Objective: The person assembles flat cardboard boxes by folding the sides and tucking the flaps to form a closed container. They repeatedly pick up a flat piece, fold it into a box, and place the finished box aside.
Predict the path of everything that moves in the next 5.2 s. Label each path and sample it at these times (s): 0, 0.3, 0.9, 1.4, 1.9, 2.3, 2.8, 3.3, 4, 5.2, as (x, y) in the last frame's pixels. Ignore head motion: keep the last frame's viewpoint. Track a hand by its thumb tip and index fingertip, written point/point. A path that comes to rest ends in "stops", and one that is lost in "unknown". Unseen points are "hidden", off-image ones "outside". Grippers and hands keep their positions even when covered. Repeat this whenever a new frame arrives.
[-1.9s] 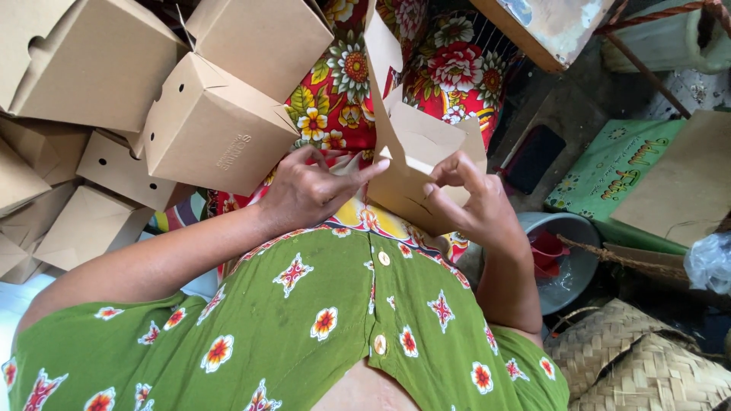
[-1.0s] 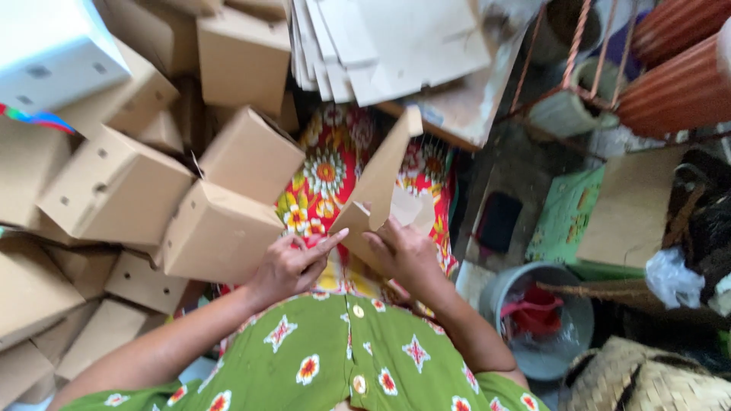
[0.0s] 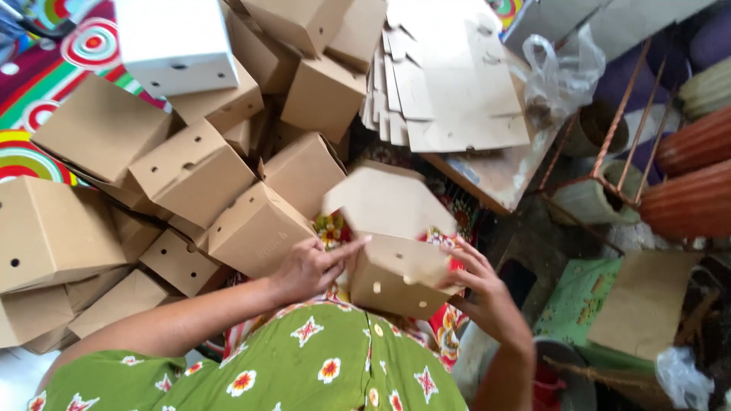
brown cardboard box with hinged lid: (394, 260) (444, 278) (423, 280) (417, 271) (417, 263) (397, 263) (406, 259) (410, 265) (404, 269) (397, 267)
left hand: (345, 263)/(367, 237) (355, 264)/(372, 239) (352, 275)/(374, 241) (349, 267)/(373, 240) (352, 268)/(377, 241) (356, 268)/(383, 240) (355, 267)/(379, 238) (352, 274)/(377, 245) (357, 274)/(381, 249) (357, 274)/(386, 250)
right hand: (443, 298)/(439, 288) (446, 297)/(460, 277) (388, 270)/(379, 247) (485, 324)/(488, 294) (426, 309)/(433, 300) (424, 305)/(420, 306) (429, 284)/(424, 277) (424, 282)/(437, 268) (416, 294)/(415, 262) (401, 286)/(409, 277)

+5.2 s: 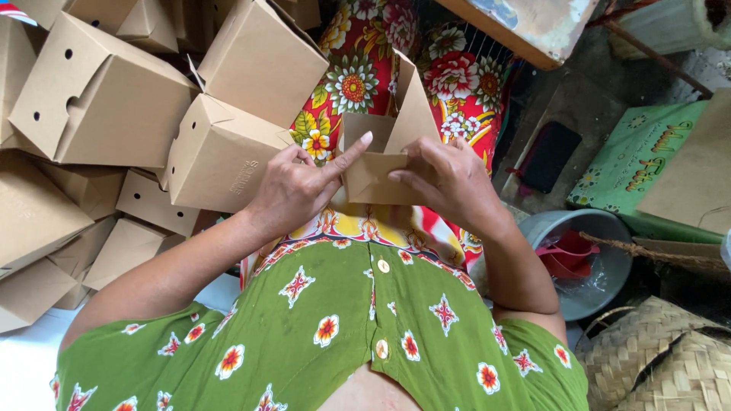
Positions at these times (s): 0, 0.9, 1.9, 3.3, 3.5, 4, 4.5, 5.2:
brown cardboard box with hinged lid: (388, 154) (385, 156) (401, 158) (395, 167) (397, 166) (397, 172) (399, 170) (391, 171)
left hand: (338, 171)/(367, 135) (344, 172)/(375, 143) (346, 187)/(378, 166) (358, 193)/(375, 181) (358, 195)/(369, 186) (357, 193)/(377, 176) (351, 189)/(377, 167) (347, 184)/(380, 159)
right hand: (396, 177)/(406, 164) (401, 185)/(393, 165) (462, 176)/(496, 133) (420, 129)/(388, 87) (392, 141)/(374, 108) (373, 155)/(361, 132) (374, 136)/(363, 130) (358, 146)/(346, 113)

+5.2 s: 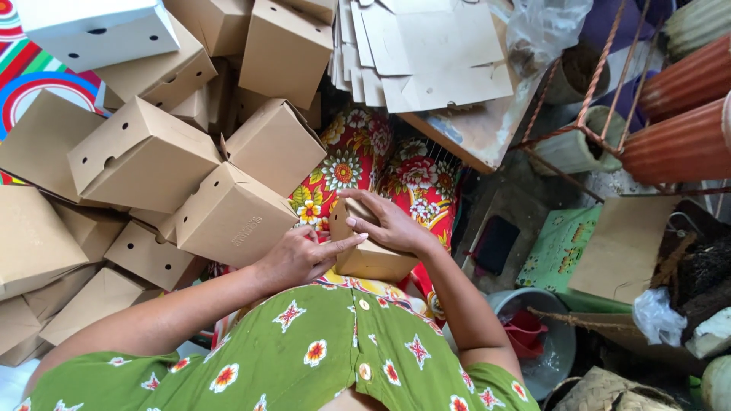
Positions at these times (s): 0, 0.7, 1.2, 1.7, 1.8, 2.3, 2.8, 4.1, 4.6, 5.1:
brown cardboard box with hinged lid: (371, 245) (374, 230) (377, 222) (460, 169) (437, 168) outside hidden hidden hidden hidden
flat die-cut cardboard box blank: (440, 48) (440, 48) (440, 48) (440, 48) (440, 48) (440, 48) (440, 48) (399, 237) (396, 223) (379, 213)
left hand: (333, 255)/(363, 235) (336, 248)/(362, 232) (334, 258)/(362, 249) (333, 260)/(351, 249) (333, 259)/(351, 250) (322, 253)/(337, 249) (319, 253)/(335, 252) (322, 249)/(334, 248) (322, 250)/(321, 255) (320, 251)/(326, 249)
right hand: (347, 223)/(338, 199) (424, 228)/(410, 223) (405, 242)/(415, 218) (471, 214)/(466, 195) (447, 215)/(448, 195) (313, 140)/(337, 75) (376, 139)/(375, 111) (507, 227)/(448, 232) (385, 293)/(372, 261) (415, 263)/(396, 247)

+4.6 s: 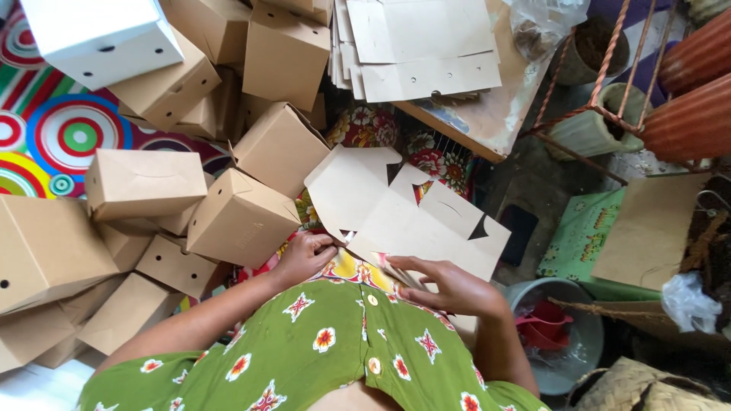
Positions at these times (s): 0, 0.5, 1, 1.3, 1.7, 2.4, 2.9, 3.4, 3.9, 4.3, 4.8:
flat die-cut cardboard box blank: (405, 223) (388, 214) (372, 260) (381, 248) (387, 245) (400, 234) (410, 235) (413, 233) (392, 232) (383, 236) (371, 235)
left hand: (339, 251)/(338, 256) (336, 253)/(343, 251) (340, 247)/(336, 253) (342, 260)/(333, 266) (340, 258)/(356, 255) (330, 258)/(350, 258) (327, 251)/(353, 250) (330, 243)/(344, 214) (334, 242)/(354, 215) (333, 243)/(354, 214) (334, 250)/(364, 225)
right hand: (402, 292)/(388, 261) (432, 261)/(412, 246) (431, 280)/(408, 264) (426, 250)/(405, 240) (422, 241)/(406, 235) (416, 250)/(403, 237) (410, 257)/(396, 236) (404, 247)/(391, 227) (400, 249)/(387, 228) (397, 250)/(381, 229) (408, 252)/(393, 224)

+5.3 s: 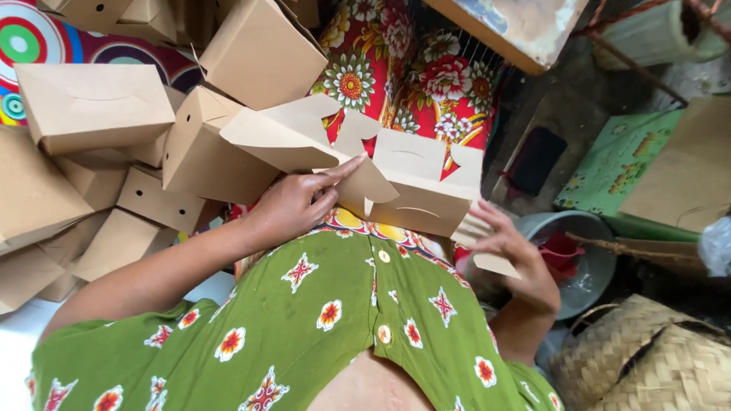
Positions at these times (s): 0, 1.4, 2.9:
flat die-cut cardboard box blank: (371, 177) (382, 178) (365, 192)
right hand: (472, 273)/(469, 248) (421, 210)/(427, 178) (385, 232)/(401, 211)

